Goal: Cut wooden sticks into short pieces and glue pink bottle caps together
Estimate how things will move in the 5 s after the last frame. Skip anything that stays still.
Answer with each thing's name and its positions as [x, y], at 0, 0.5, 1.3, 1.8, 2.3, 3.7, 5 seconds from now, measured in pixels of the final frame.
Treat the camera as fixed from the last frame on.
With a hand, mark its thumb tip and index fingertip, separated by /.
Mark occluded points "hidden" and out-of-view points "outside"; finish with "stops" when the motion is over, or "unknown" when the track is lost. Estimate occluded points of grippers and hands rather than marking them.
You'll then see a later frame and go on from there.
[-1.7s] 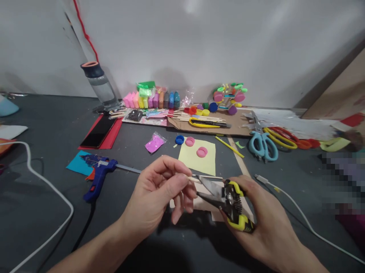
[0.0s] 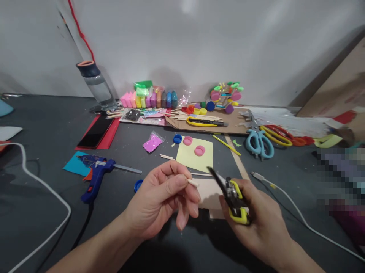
yellow and black snips: [232, 197] [223, 197] [213, 213] [219, 225] stops
short wooden stick piece: [192, 183] [189, 177] [183, 182] [204, 201] [193, 179] [204, 196] [210, 203]
long wooden stick: [204, 174] [204, 174] [204, 174] [204, 174] [203, 175] [211, 197] [217, 201]
left hand: [187, 173]/[190, 180] [189, 173]/[190, 178] [194, 181]/[187, 182] [212, 206]/[210, 205] [195, 176]/[198, 182] [209, 200]/[214, 202] [208, 201]/[201, 218]
right hand: [228, 200]/[225, 195] [228, 204]/[224, 199] [215, 224]/[217, 208] [211, 200]/[211, 213] [210, 173]/[207, 178] [210, 198]/[209, 206] [217, 201]/[224, 217]

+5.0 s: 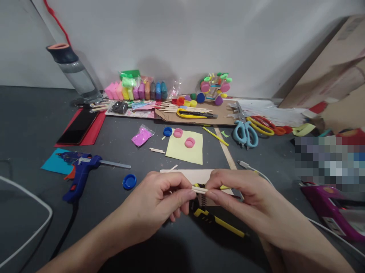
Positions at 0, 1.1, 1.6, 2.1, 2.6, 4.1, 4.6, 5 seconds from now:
yellow and black snips: [205, 209] [205, 209] [205, 209] [205, 209] [205, 209] [208, 200] [223, 189] [215, 185]
short wooden stick piece: [197, 191] [198, 185] [202, 190] [206, 200] [203, 202] [183, 172] [187, 178] [184, 173]
long wooden stick: [203, 189] [221, 176] [225, 178] [227, 184] [225, 185] [193, 149] [200, 155] [194, 153]
left hand: [196, 190]/[189, 207] [193, 185]/[192, 202] [199, 190]/[204, 205] [206, 205]/[202, 218] [202, 208]/[199, 217] [188, 173]/[189, 191] [190, 180]/[189, 197] [187, 177]/[186, 194]
right hand: [204, 189]/[211, 204] [208, 179]/[206, 184] [212, 178]/[213, 189] [212, 187]/[217, 195] [205, 194]/[217, 199] [228, 210]/[209, 181] [242, 205]/[216, 173] [226, 198]/[202, 171]

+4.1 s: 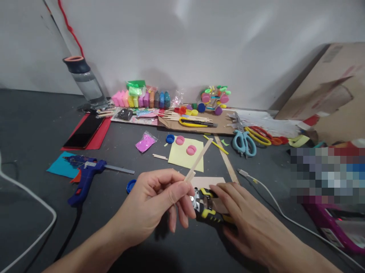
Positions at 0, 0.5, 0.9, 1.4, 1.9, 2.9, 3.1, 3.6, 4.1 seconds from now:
yellow and black snips: [209, 208] [224, 197] [216, 192] [215, 192] [213, 189] [211, 186] [210, 186] [210, 187] [208, 190]
short wooden stick piece: [189, 178] [192, 184] [189, 180] [189, 181] [186, 177] [171, 175] hidden hidden hidden
long wooden stick: [199, 159] [204, 164] [199, 162] [198, 164] [196, 163] [192, 158] [193, 157] [193, 158] [194, 160]
left hand: [193, 179]/[194, 197] [195, 186]/[193, 202] [191, 184]/[190, 200] [193, 184]/[190, 200] [192, 182]/[188, 199] [188, 170]/[181, 178] [181, 169]/[179, 184] [180, 172]/[173, 191] [180, 174]/[176, 189]
right hand: [229, 218]/[210, 188] [243, 213]/[218, 180] [227, 205]/[203, 178] [226, 204]/[205, 179] [225, 201]/[205, 181] [217, 198]/[202, 179] [217, 201]/[202, 179] [212, 202]/[201, 180] [213, 203]/[199, 180]

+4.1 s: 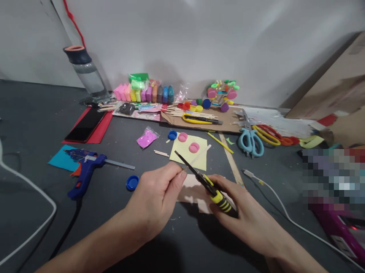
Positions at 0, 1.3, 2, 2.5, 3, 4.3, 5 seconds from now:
yellow and black snips: [211, 190] [212, 192] [211, 191] [212, 192] [213, 194] [205, 197] [214, 200]
long wooden stick: [197, 158] [199, 162] [201, 160] [200, 161] [201, 161] [198, 190] [199, 157]
left hand: [181, 173]/[177, 188] [186, 175]/[187, 194] [185, 174]/[190, 185] [183, 174]/[183, 193] [184, 176]/[188, 192] [191, 192]/[188, 201] [184, 169]/[188, 182]
right hand: [215, 204]/[201, 179] [214, 203]/[202, 183] [214, 205]/[203, 180] [211, 203]/[202, 179] [216, 205]/[204, 183] [207, 190]/[198, 194] [206, 160]/[199, 163]

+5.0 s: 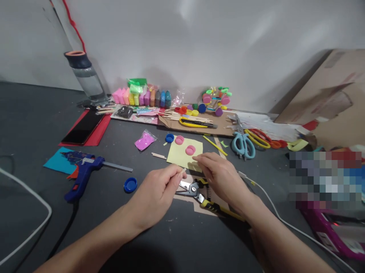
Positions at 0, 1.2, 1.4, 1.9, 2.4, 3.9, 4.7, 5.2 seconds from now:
yellow and black snips: [209, 199] [211, 188] [212, 191] [215, 190] [214, 194] [211, 184] [203, 181] [203, 181]
short wooden stick piece: hidden hidden hidden hidden hidden [162, 176] [169, 165] [172, 160]
left hand: [181, 170]/[185, 182] [183, 175]/[194, 186] [182, 176]/[189, 190] [183, 180]/[191, 195] [183, 178]/[190, 194] [163, 154]/[168, 160] [168, 154]/[176, 163] [172, 159]/[179, 158]
right hand: [202, 162]/[195, 164] [218, 198]/[208, 173] [217, 204]/[206, 177] [220, 198]/[213, 183] [217, 203]/[209, 182] [210, 192]/[212, 179] [171, 170]/[178, 184] [180, 159]/[181, 167]

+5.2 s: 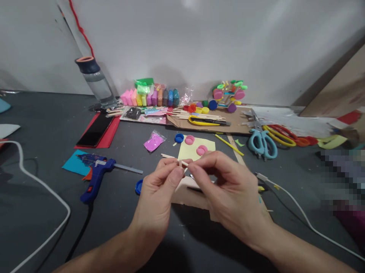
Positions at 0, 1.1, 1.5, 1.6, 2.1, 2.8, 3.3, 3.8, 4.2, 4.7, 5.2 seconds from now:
short wooden stick piece: [184, 164] [192, 179] [193, 178] [194, 179] [191, 185] [191, 189] [191, 190] [194, 185] [195, 183] [192, 179] [201, 191]
long wooden stick: hidden hidden hidden hidden hidden hidden hidden hidden [207, 156] [214, 165] [210, 188]
left hand: [184, 163]/[191, 162] [196, 175]/[200, 185] [197, 177]/[203, 193] [198, 179]/[202, 196] [198, 179]/[202, 199] [198, 179]/[195, 201] [198, 179]/[188, 208] [200, 179]/[202, 197] [201, 176]/[205, 195] [199, 172]/[202, 181] [214, 186]/[211, 201]
right hand: [193, 163]/[194, 172] [187, 186]/[184, 169] [191, 186]/[184, 172] [193, 187]/[185, 174] [189, 192]/[181, 172] [189, 198]/[185, 179] [191, 195]/[187, 181] [202, 187]/[193, 166] [212, 152]/[212, 157] [220, 164]/[218, 169] [214, 172]/[223, 184]

